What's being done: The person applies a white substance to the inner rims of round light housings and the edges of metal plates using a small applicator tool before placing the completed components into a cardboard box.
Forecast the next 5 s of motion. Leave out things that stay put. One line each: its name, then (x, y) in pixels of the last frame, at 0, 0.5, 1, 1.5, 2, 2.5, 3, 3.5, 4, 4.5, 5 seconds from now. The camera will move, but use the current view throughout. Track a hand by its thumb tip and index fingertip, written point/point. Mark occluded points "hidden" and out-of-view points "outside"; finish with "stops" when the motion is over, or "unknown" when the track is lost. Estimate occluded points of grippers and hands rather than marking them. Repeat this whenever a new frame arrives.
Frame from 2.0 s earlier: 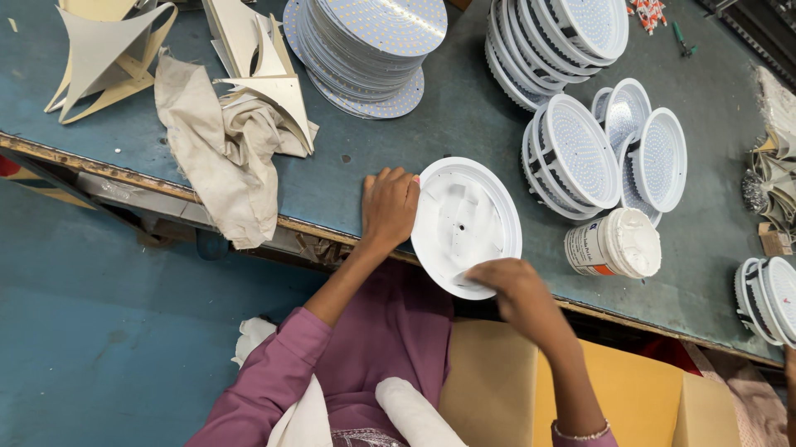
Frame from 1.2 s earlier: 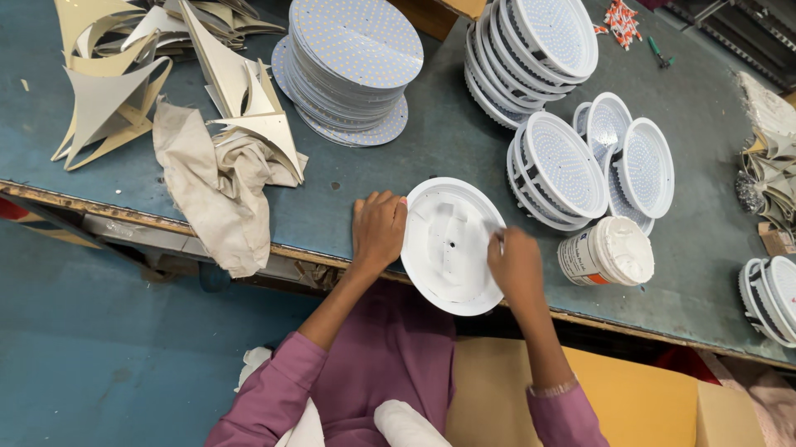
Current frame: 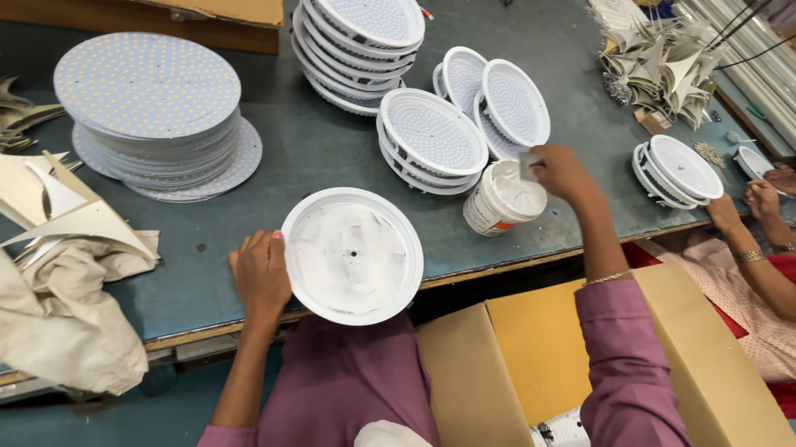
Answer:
small flat metal scraper: (529, 166) (510, 183) (528, 176) (492, 191) (381, 258) (385, 235) (380, 217) (394, 284) (354, 240) (372, 261) (391, 283)
right hand: (533, 171)/(531, 154) (519, 190)/(515, 170) (529, 186)/(536, 165) (500, 191)/(500, 177) (388, 279)/(372, 256) (399, 243)/(381, 230) (390, 220)/(377, 210) (401, 282)/(384, 277) (368, 244)/(350, 234) (332, 225)/(326, 217) (420, 289)/(388, 281)

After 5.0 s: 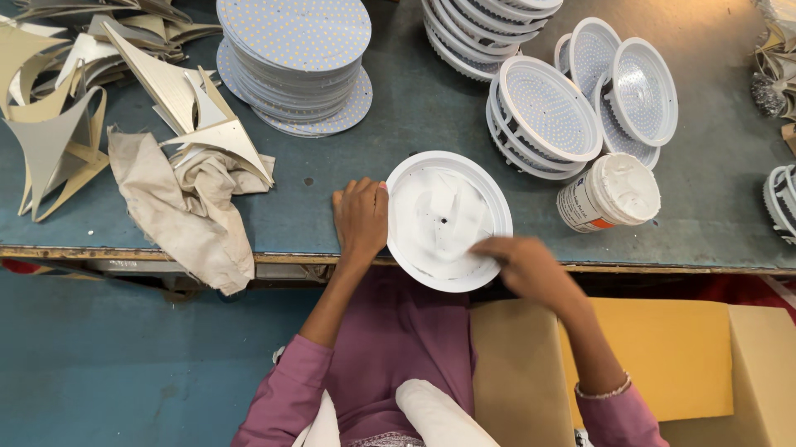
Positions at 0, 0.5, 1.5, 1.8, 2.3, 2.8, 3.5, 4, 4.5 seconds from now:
small flat metal scraper: (474, 253) (471, 252) (521, 215) (508, 215) (530, 231) (545, 232) (559, 234) (545, 220) (619, 162)
round metal LED plate: (295, 24) (295, 24) (295, 24) (295, 24) (293, 5) (354, 5) (459, 276) (444, 281) (417, 295)
left hand: (383, 186)/(384, 197) (382, 185)/(382, 199) (383, 182)/(377, 192) (360, 142)/(332, 123) (361, 64)/(319, 29) outside (402, 241)/(449, 239) (387, 278)/(429, 245) (359, 276)/(403, 246)
right hand: (503, 266)/(472, 250) (474, 267)/(470, 253) (512, 225)/(508, 214) (512, 222)/(507, 216) (533, 237)/(529, 231) (549, 240)/(548, 226) (567, 244)/(553, 227) (556, 228)/(539, 215) (624, 166)/(627, 148)

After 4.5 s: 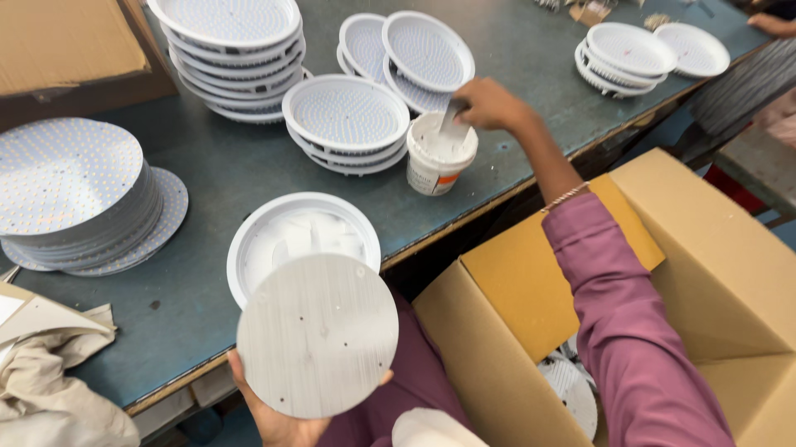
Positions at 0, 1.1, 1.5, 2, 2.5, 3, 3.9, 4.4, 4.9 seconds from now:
small flat metal scraper: (454, 120) (464, 111) (392, 165) (286, 286) (309, 272) (299, 274) (370, 256) (364, 313) (368, 229)
round metal LED plate: (317, 335) (318, 305) (326, 257) (331, 267) (330, 284) (333, 291) (322, 286) (313, 288) (332, 284)
left hand: (229, 356)/(285, 299) (236, 327)/(291, 282) (250, 278)/(307, 231) (270, 294)/(315, 260) (270, 302)/(318, 261) (279, 302)/(328, 266) (248, 297)/(306, 252) (228, 303)/(291, 254) (291, 315)/(335, 277)
right hand: (458, 122)/(453, 106) (463, 111)/(461, 98) (414, 167)/(399, 150) (329, 321)/(293, 289) (333, 274)/(305, 257) (336, 271)/(306, 261) (378, 258)/(357, 248) (391, 313)/(360, 293) (362, 232)/(369, 231)

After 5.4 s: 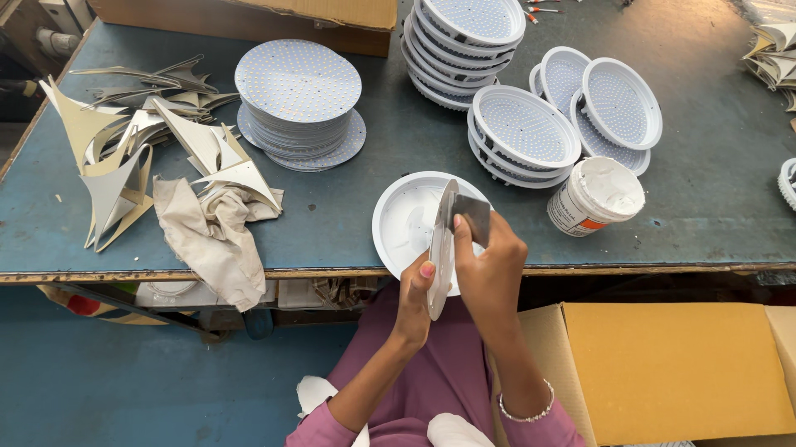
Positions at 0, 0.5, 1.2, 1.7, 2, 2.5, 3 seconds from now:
small flat metal scraper: (469, 216) (461, 254) (409, 262) (527, 220) (558, 229) (495, 210) (488, 208)
round metal LED plate: (442, 250) (405, 217) (402, 210) (355, 203) (302, 209) (271, 231) (322, 242)
left hand: (420, 264)/(453, 254) (365, 245)/(400, 215) (368, 244)/(414, 225) (302, 226)/(330, 184) (238, 237)/(270, 186) (194, 262)/(233, 207) (239, 257)/(294, 218)
right hand: (458, 218)/(463, 215) (457, 256)/(458, 255) (411, 291)/(413, 258) (528, 229)/(529, 222) (561, 232)/(567, 222) (500, 209)/(511, 198) (450, 222)/(451, 204)

